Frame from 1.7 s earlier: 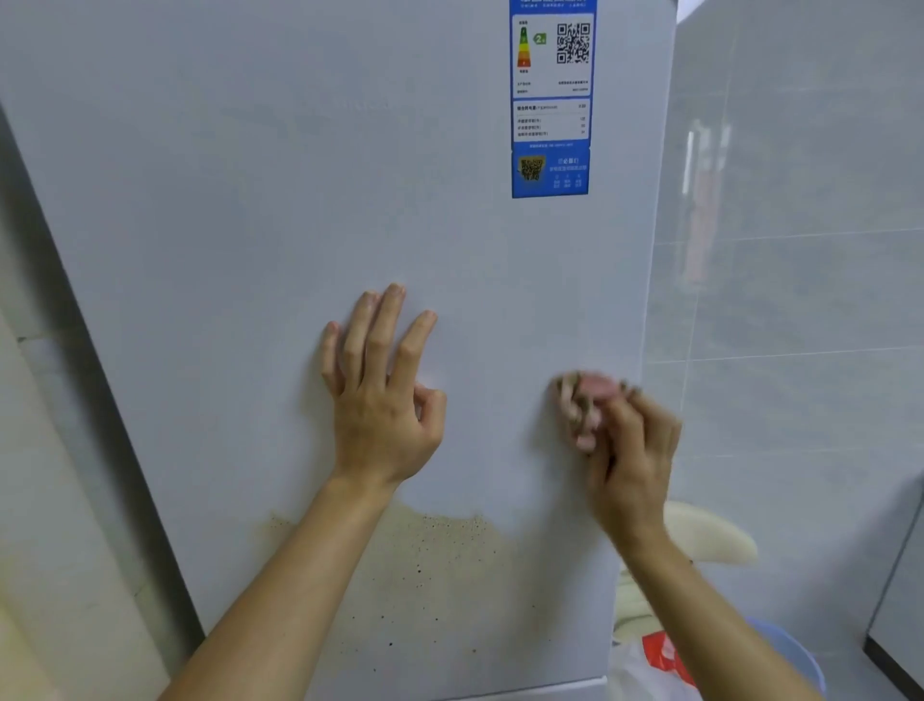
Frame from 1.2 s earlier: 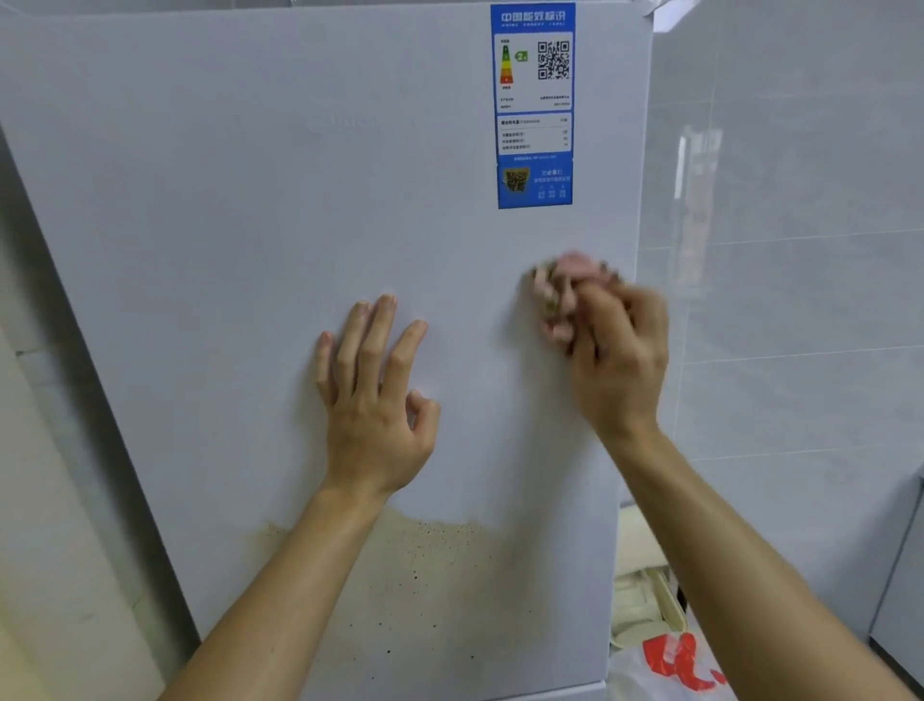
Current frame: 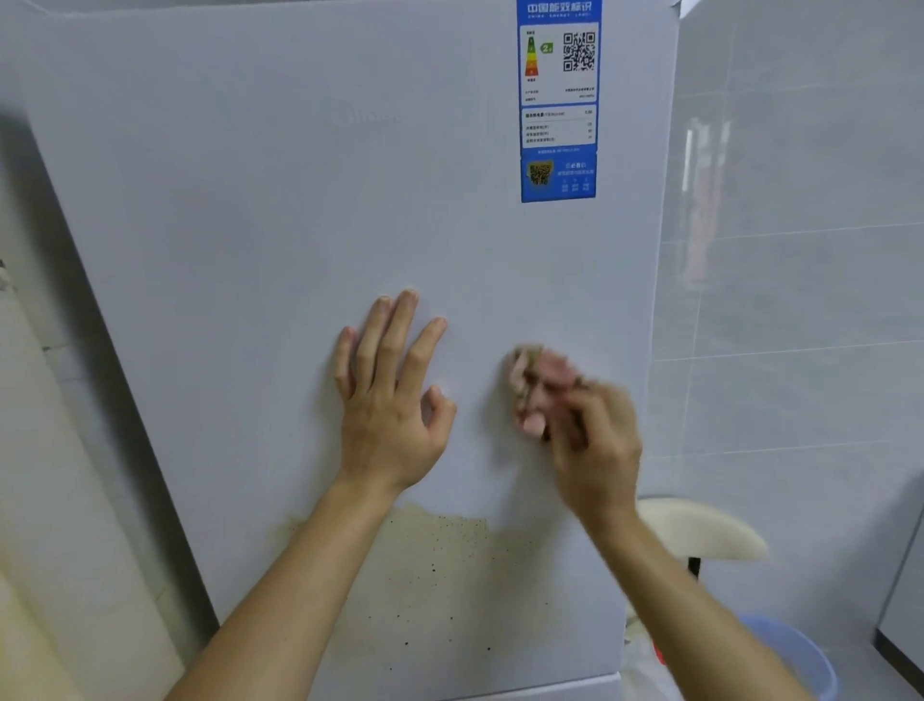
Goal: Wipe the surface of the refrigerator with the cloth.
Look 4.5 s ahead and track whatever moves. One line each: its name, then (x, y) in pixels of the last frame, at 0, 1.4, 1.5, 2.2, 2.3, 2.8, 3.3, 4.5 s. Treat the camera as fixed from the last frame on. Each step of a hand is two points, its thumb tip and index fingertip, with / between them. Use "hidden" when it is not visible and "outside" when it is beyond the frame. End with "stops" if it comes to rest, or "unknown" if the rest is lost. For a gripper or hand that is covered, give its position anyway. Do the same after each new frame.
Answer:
pink floral cloth: (543, 386) (511, 246) (469, 271) (404, 296) (383, 300) (368, 510) (505, 351) (360, 531)
left hand: (425, 384)/(427, 313) (336, 387)/(332, 327) (322, 389)/(315, 329) (260, 401)/(259, 343) (246, 402)/(244, 346) (303, 399)/(294, 345) (311, 401)/(300, 341) (262, 423)/(260, 357)
right hand: (559, 402)/(559, 401) (533, 257)/(512, 224) (495, 278)/(471, 253) (427, 305)/(416, 276) (401, 314)/(392, 293) (381, 508)/(371, 499) (529, 355)/(513, 338) (388, 510)/(359, 507)

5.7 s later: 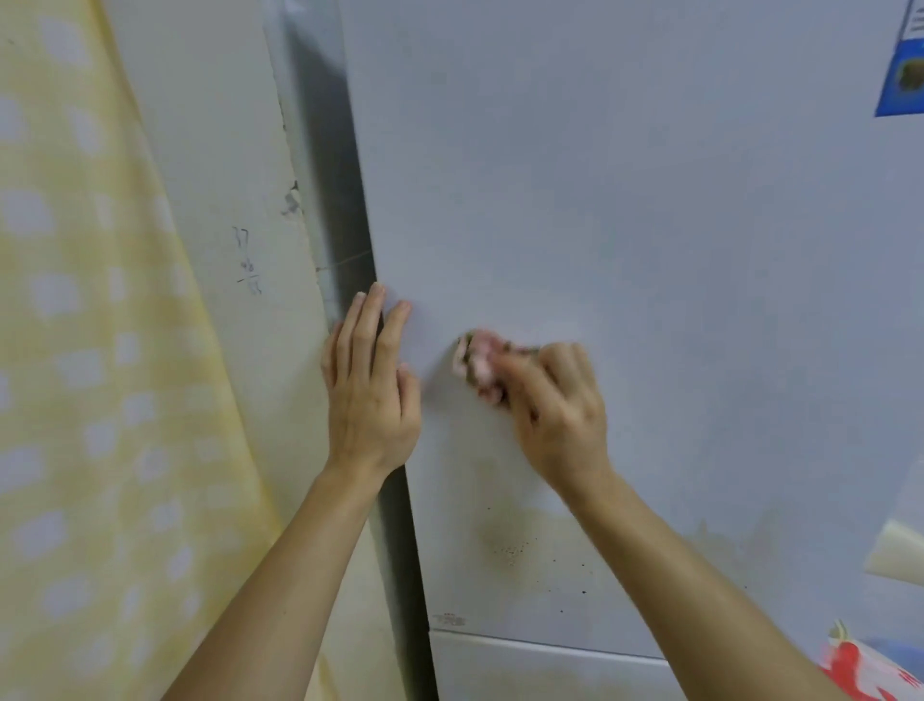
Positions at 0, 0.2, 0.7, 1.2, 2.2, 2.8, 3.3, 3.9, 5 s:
pink floral cloth: (485, 366) (459, 536) (429, 340) (440, 482) (496, 569) (487, 580) (491, 610) (487, 591) (452, 425)
left hand: (391, 365)/(393, 301) (384, 368)/(396, 303) (372, 368)/(381, 306) (354, 412)/(377, 396) (442, 551)/(405, 549) (466, 541)/(465, 527) (428, 554)/(477, 533) (477, 544)/(498, 523) (341, 418)/(355, 404)
right hand: (519, 357)/(507, 356) (462, 536)/(456, 543) (459, 332)/(450, 333) (448, 469)/(445, 458) (552, 525)/(532, 533) (507, 554)/(506, 534) (489, 573)/(503, 587) (513, 535)/(502, 495) (459, 414)/(454, 395)

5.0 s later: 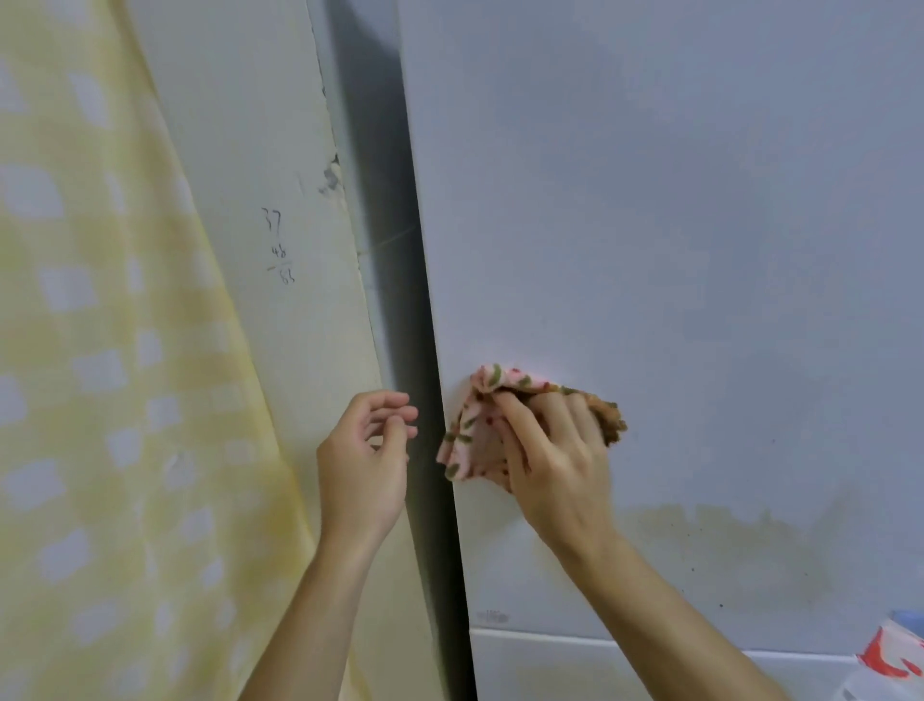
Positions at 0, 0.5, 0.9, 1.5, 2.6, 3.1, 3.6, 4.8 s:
pink floral cloth: (508, 422) (498, 347) (484, 378) (611, 247) (668, 433) (887, 268) (745, 484) outside
left hand: (388, 418)/(404, 403) (380, 366)/(370, 330) (379, 355)/(365, 313) (479, 369)/(449, 304) (561, 398)/(556, 327) (597, 403)/(571, 331) (631, 403)/(599, 332) (683, 421)/(676, 343)
right hand: (515, 410)/(509, 389) (465, 377)/(490, 308) (447, 409)/(462, 346) (565, 259)/(611, 185) (642, 451)/(650, 394) (879, 281)/outside (739, 510)/(721, 460) outside

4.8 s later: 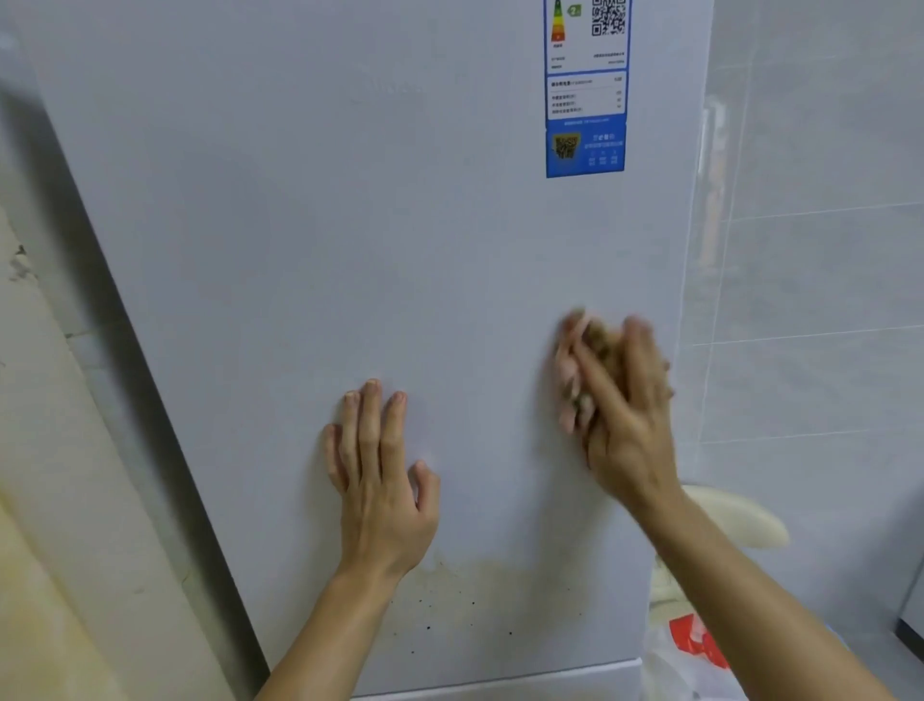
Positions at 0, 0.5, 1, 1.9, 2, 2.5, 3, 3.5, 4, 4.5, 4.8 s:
pink floral cloth: (596, 373) (570, 547) (629, 351) (629, 350) (632, 398) (616, 459) (553, 215) (385, 512) (567, 278) (455, 525) (581, 307)
left hand: (412, 460)/(386, 392) (414, 458)/(392, 388) (478, 467)/(466, 402) (474, 471)/(465, 405) (475, 470)/(465, 404) (467, 467)/(458, 403) (374, 436)/(360, 374) (291, 466)/(264, 404) (296, 460)/(269, 407) (346, 461)/(318, 407) (364, 456)/(328, 399)
right hand: (589, 382)/(585, 335) (593, 567)/(548, 528) (633, 368)/(625, 324) (630, 382)/(645, 327) (628, 420)/(659, 370) (614, 474)/(638, 422) (538, 234)/(574, 176) (409, 533)/(358, 496) (564, 324)/(578, 256) (495, 541)/(439, 504) (581, 342)/(584, 286)

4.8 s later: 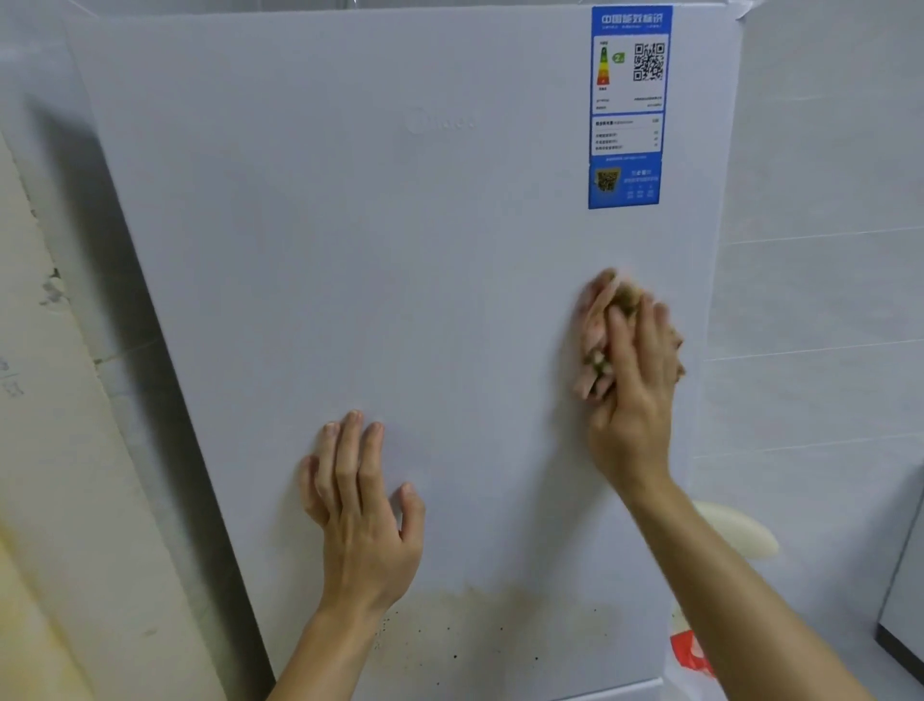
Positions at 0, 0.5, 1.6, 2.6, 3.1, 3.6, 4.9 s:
pink floral cloth: (615, 332) (552, 509) (625, 559) (440, 475) (382, 521) (380, 521) (313, 642)
left hand: (401, 482)/(366, 424) (418, 484)/(390, 425) (471, 483)/(426, 431) (312, 539)/(280, 483) (305, 540)/(279, 489) (318, 572)/(303, 528) (251, 639)/(247, 594)
right hand: (615, 365)/(618, 312) (572, 530)/(534, 492) (653, 580)/(611, 523) (470, 487)/(427, 447) (402, 542)/(362, 501) (393, 536)/(369, 501) (307, 665)/(295, 620)

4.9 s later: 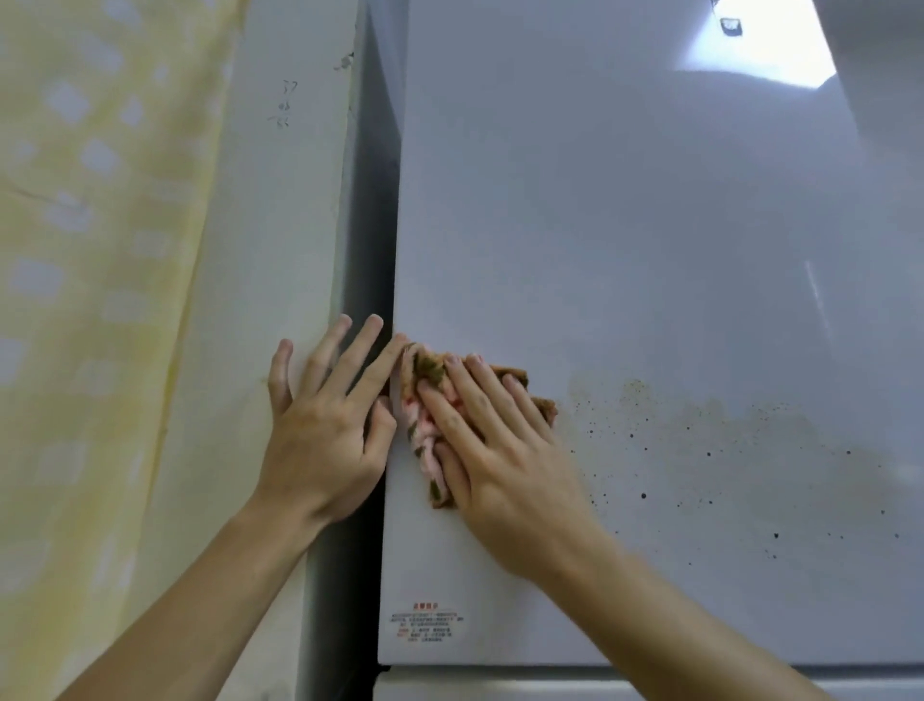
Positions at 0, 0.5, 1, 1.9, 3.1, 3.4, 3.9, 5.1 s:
pink floral cloth: (455, 415) (434, 394) (426, 513) (455, 427) (537, 461) (559, 509) (596, 449) (700, 527)
left hand: (380, 400)/(394, 334) (345, 418)/(385, 352) (326, 430)/(325, 353) (327, 434)/(326, 359) (445, 481)/(450, 411) (459, 486)/(462, 416) (491, 491)/(491, 416) (590, 489)/(577, 423)
right hand: (443, 441)/(438, 383) (418, 419)/(419, 354) (414, 540)/(404, 468) (448, 449)/(437, 387) (515, 484)/(528, 416) (548, 524)/(541, 454) (585, 471)/(588, 409) (687, 548)/(684, 477)

